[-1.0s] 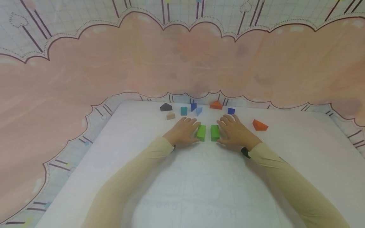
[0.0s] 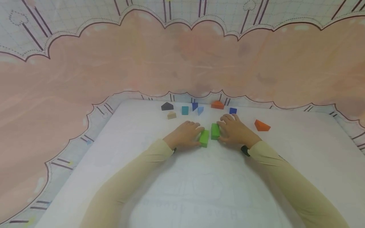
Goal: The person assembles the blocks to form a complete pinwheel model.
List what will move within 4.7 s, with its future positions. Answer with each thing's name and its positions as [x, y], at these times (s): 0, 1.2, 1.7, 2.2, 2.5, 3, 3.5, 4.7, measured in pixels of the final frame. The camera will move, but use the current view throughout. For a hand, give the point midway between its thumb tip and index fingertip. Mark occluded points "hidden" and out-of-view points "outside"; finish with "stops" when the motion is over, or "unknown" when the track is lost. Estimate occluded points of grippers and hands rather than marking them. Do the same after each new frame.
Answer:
green rectangular block: [204, 138] [207, 142] [207, 142] [208, 143] [209, 143] [208, 144] [207, 146] [207, 148]
green rectangular block: [216, 131] [210, 128] [209, 128] [209, 128] [208, 128] [208, 129] stops
left hand: [199, 136] [201, 140] [200, 141] [201, 142] [201, 142] [201, 143] stops
right hand: [214, 131] [208, 129] [209, 129] [208, 129] [207, 129] [207, 130] [207, 132] [206, 133]

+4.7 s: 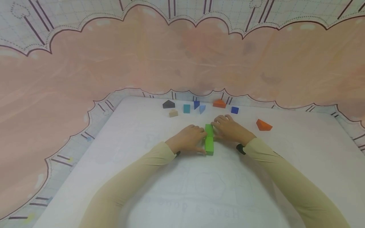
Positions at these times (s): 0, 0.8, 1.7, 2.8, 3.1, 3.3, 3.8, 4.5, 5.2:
small dark blue triangular block: [235, 110] [235, 110] [235, 110] [234, 110] [234, 110] [234, 111] [233, 114] [234, 115] [237, 117]
right hand: [208, 132] [207, 133] [207, 134] [228, 115] [230, 112] [231, 111] [231, 112] [232, 113] [236, 115]

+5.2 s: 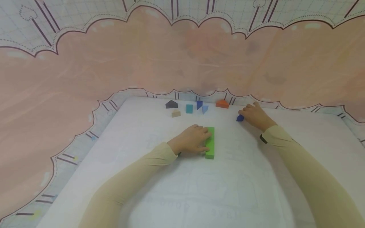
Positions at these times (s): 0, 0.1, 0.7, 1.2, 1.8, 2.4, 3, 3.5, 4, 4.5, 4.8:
small dark blue triangular block: [240, 118] [238, 119] [226, 122] [218, 124] [211, 124] [211, 126] [211, 125] [214, 123] stops
right hand: [239, 116] [237, 117] [224, 122] [216, 123] [210, 125] [208, 127] [208, 127] [212, 123] stops

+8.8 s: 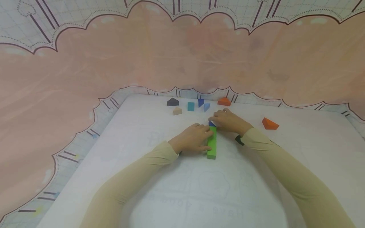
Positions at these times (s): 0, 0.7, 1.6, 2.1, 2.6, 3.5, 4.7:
right hand: [208, 124] [208, 125] [208, 124] [207, 123] [213, 119] [245, 115] [264, 126]

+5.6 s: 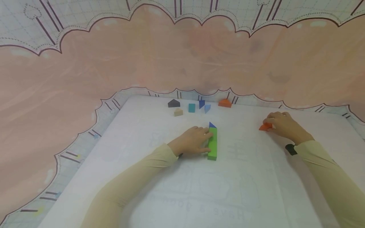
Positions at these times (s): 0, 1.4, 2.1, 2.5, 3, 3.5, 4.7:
orange triangular block: [266, 127] [246, 126] [232, 125] [228, 124] [224, 125] [221, 125] [218, 125]
right hand: [263, 127] [242, 126] [229, 126] [224, 125] [220, 124] [216, 125] [211, 126]

